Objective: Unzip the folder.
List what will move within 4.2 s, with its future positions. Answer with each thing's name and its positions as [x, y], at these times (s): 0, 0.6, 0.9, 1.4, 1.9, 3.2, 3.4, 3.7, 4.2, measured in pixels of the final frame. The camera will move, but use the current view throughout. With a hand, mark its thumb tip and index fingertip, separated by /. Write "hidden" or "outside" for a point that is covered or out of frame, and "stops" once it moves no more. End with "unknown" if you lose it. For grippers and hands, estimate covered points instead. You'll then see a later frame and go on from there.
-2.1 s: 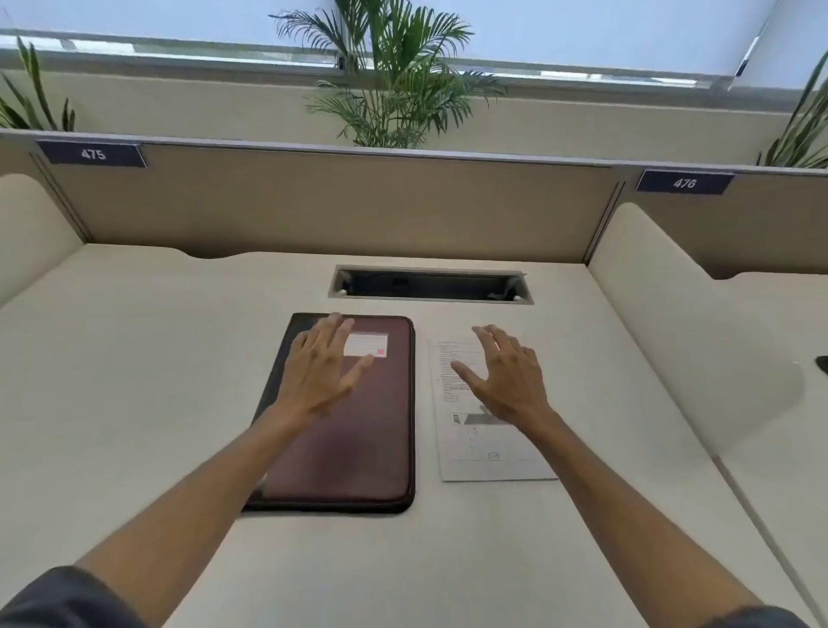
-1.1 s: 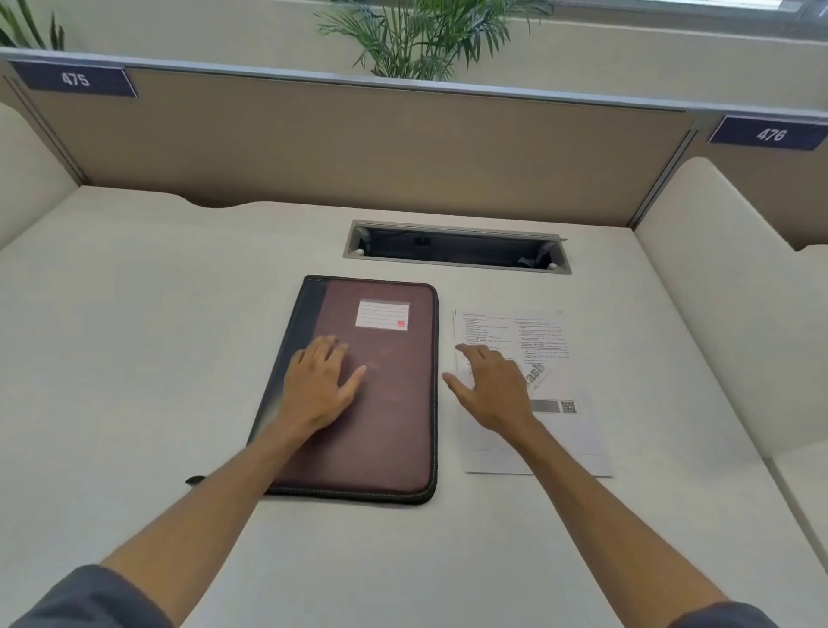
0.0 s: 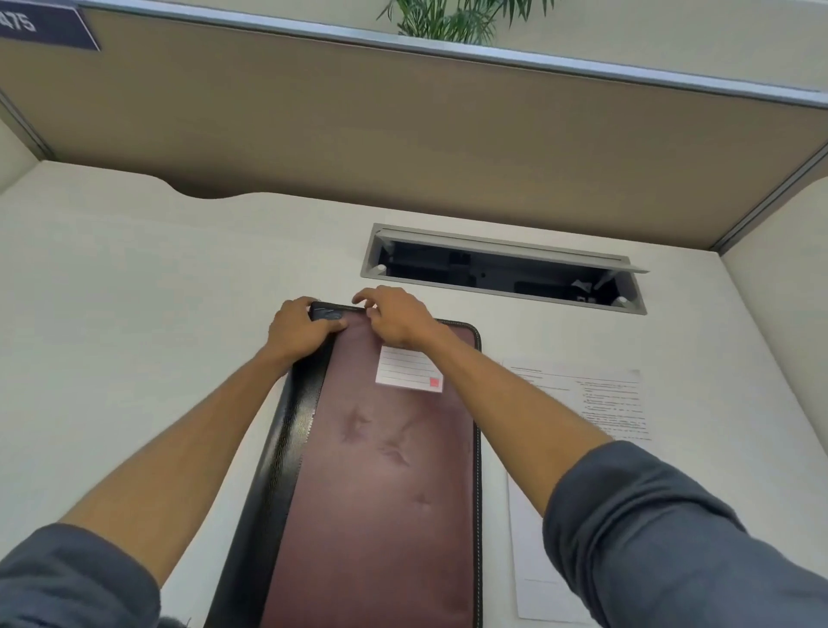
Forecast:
left hand: [346, 322]/[328, 312] [345, 321]/[318, 303] [344, 321]/[323, 297] [345, 323]/[326, 304] [346, 323]/[326, 305] [451, 323]/[451, 319] stops
right hand: [375, 307]/[357, 301] [336, 298]/[323, 302] [339, 296]/[332, 300] [400, 300]/[405, 313] [452, 310]/[445, 317] [489, 336]/[483, 336] [497, 358]/[487, 362] [503, 406]/[494, 410] [509, 572]/[500, 567]

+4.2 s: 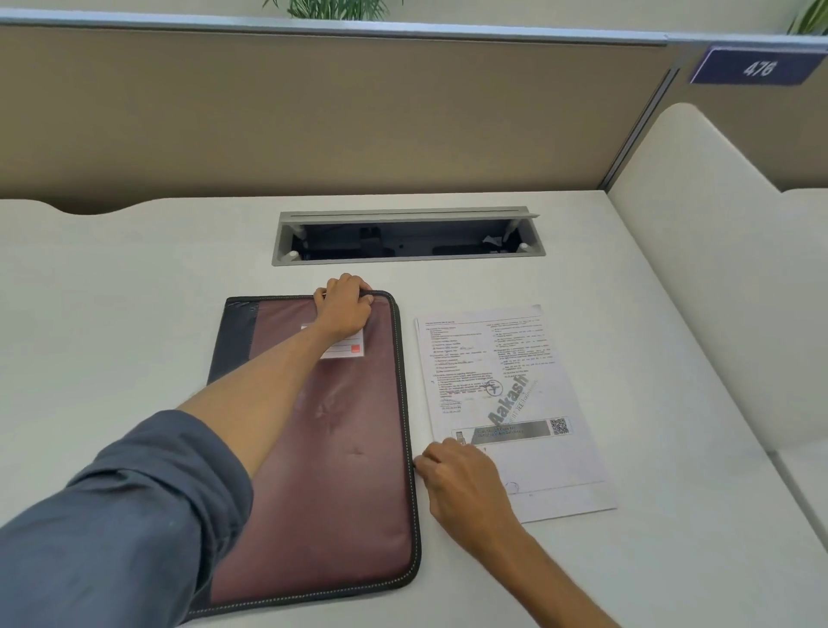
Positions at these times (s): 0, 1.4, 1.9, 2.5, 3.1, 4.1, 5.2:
maroon and black zip folder: [305, 434] [306, 442] [302, 451] [301, 452] [295, 452] stops
left hand: [366, 294]/[367, 290] [412, 419]/[402, 401] [439, 497]/[411, 503] [443, 496]/[409, 502] [434, 490]/[420, 474] [259, 522]/[255, 436] [265, 521]/[252, 432]
right hand: [440, 500]/[428, 497] [454, 622]/outside [428, 596]/[434, 615] outside [294, 627]/outside [297, 622]/outside outside

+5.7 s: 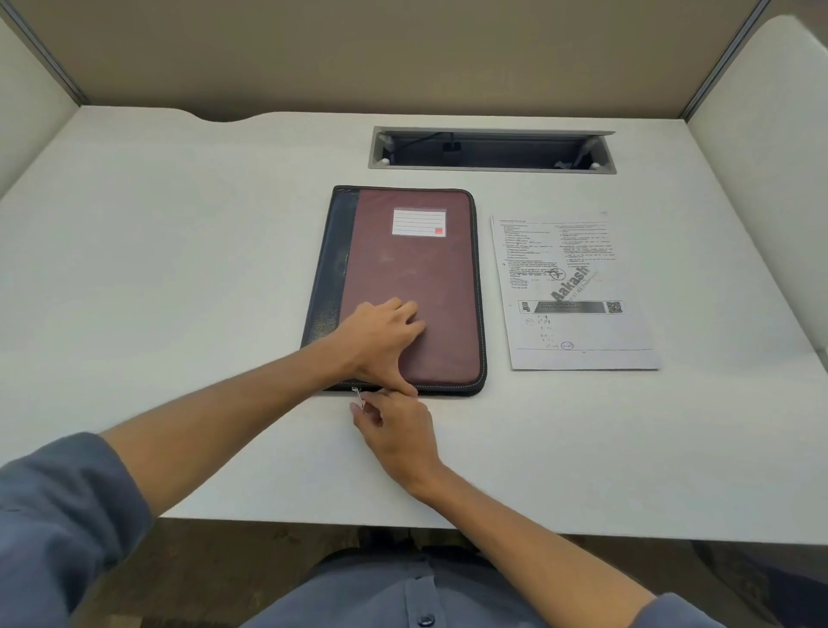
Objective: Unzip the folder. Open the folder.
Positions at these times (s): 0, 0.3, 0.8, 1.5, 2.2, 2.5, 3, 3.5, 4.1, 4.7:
maroon and black zip folder: [397, 282] [398, 284] [400, 283] [402, 285] [406, 287] [404, 286] [402, 288] [402, 290] [376, 295] [312, 293]
left hand: [422, 392]/[420, 324] [423, 389]/[401, 354] [427, 368]/[406, 350] [443, 370]/[423, 343] [444, 375]/[423, 346] [438, 385]/[434, 342] [422, 390]/[432, 343] [444, 382]/[430, 344] [367, 179]/[359, 186] [162, 195]/[176, 166]
right hand: [355, 399]/[360, 397] [361, 422]/[375, 391] [358, 402]/[368, 390] [378, 398]/[386, 405] [303, 421]/[320, 437] [361, 421]/[363, 423] [466, 349]/[491, 330] [479, 344]/[495, 314] [373, 225]/[383, 210] [371, 359]/[389, 316]

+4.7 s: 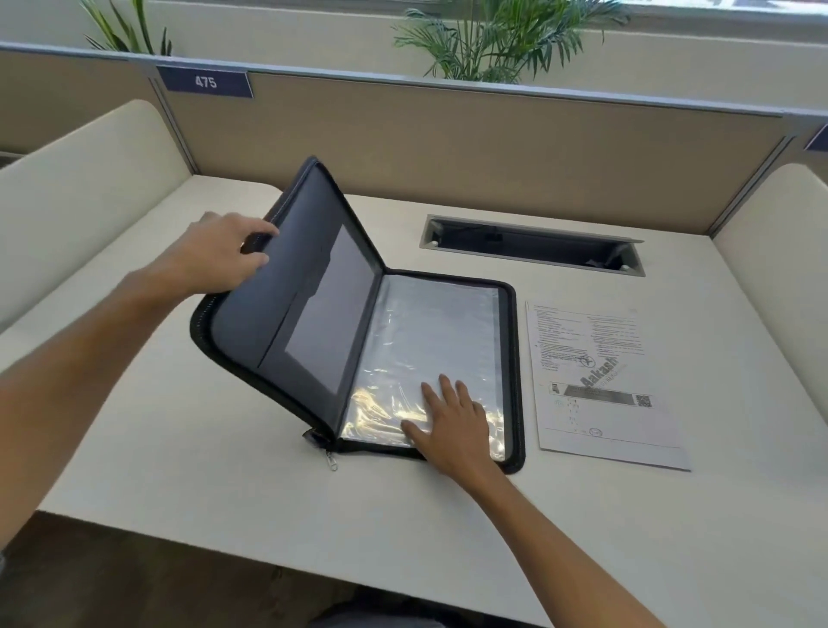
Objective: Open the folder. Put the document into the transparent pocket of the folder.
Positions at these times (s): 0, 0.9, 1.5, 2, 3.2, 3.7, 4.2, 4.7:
printed paper document: [598, 379] [598, 379] [598, 379] [598, 379] [597, 379] [599, 378] [595, 378] [608, 359]
left hand: [265, 255]/[279, 234] [244, 332]/[227, 323] [309, 354]/[291, 345] [432, 372]/[425, 356] [554, 434]/[545, 406] [554, 434]/[545, 406] [555, 434]/[546, 405] [566, 385]/[529, 348]
right hand: [406, 418]/[426, 380] [403, 420]/[423, 380] [428, 409]/[441, 378] [535, 383]/[542, 370] [648, 405]/[669, 402] [656, 392]/[669, 398] [641, 384]/[644, 386] [662, 376]/[658, 369]

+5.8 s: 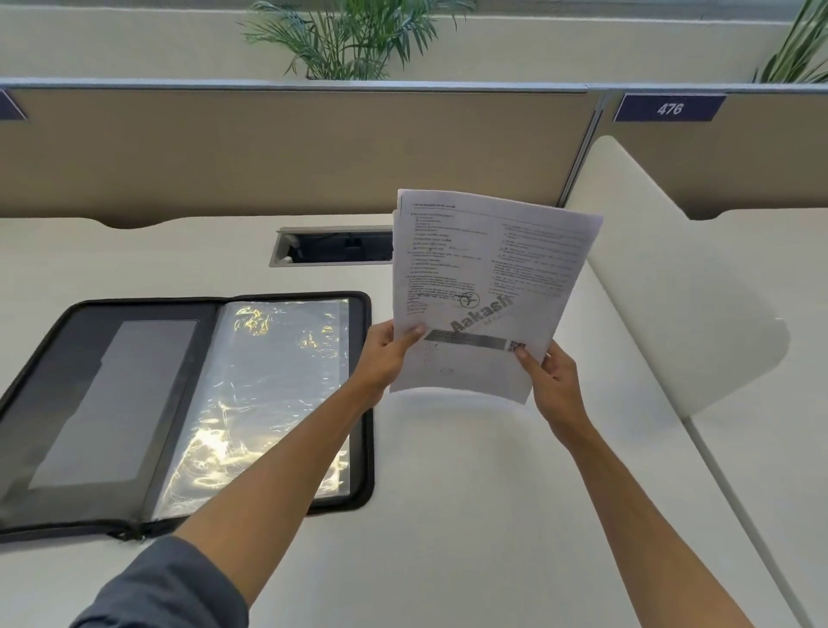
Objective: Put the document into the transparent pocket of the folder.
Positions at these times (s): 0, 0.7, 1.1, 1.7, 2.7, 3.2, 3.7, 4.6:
printed paper document: [481, 295] [398, 318] [358, 311] [364, 255] [321, 189] [289, 178] [281, 192] [286, 193]
left hand: [422, 324]/[432, 314] [352, 334]/[360, 329] [320, 331]/[327, 324] [274, 318]/[264, 301] [263, 298]/[273, 293] [279, 303]/[281, 305] [282, 301]/[284, 306] [291, 297]/[298, 292]
right hand: [520, 346]/[516, 323] [457, 290]/[452, 284] [390, 314]/[386, 300] [391, 265]/[390, 252] [341, 205]/[343, 197] [310, 203]/[314, 199] [304, 215]/[307, 209] [310, 214]/[311, 210]

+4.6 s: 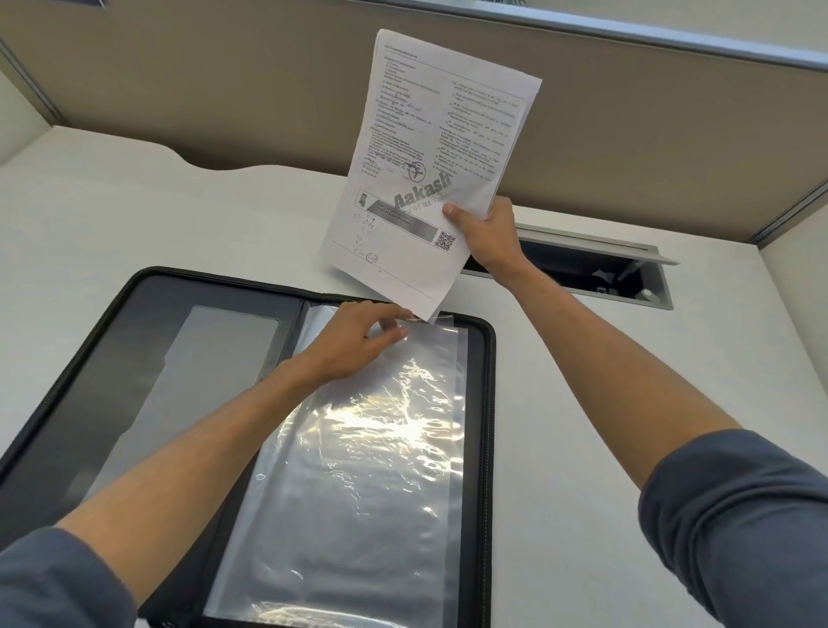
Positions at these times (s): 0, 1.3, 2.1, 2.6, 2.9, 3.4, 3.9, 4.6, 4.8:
printed paper document: [427, 176] [420, 188] [418, 205] [418, 202] [414, 210] [412, 210] [411, 214] [399, 216] [410, 201]
left hand: [407, 326]/[414, 316] [416, 328]/[418, 330] [331, 307]/[333, 309] [324, 310]/[328, 311] [324, 312]/[327, 310] [319, 308]/[325, 315] [321, 303]/[326, 308] [381, 334]/[382, 323] [416, 342]/[412, 338]
right hand: [448, 209]/[448, 201] [446, 218]/[446, 209] [444, 229]/[444, 218] [446, 230]/[443, 214] [444, 232]/[442, 213] [449, 233]/[442, 218] [453, 233]/[446, 220] [440, 229]/[432, 221] [451, 215]/[445, 209]

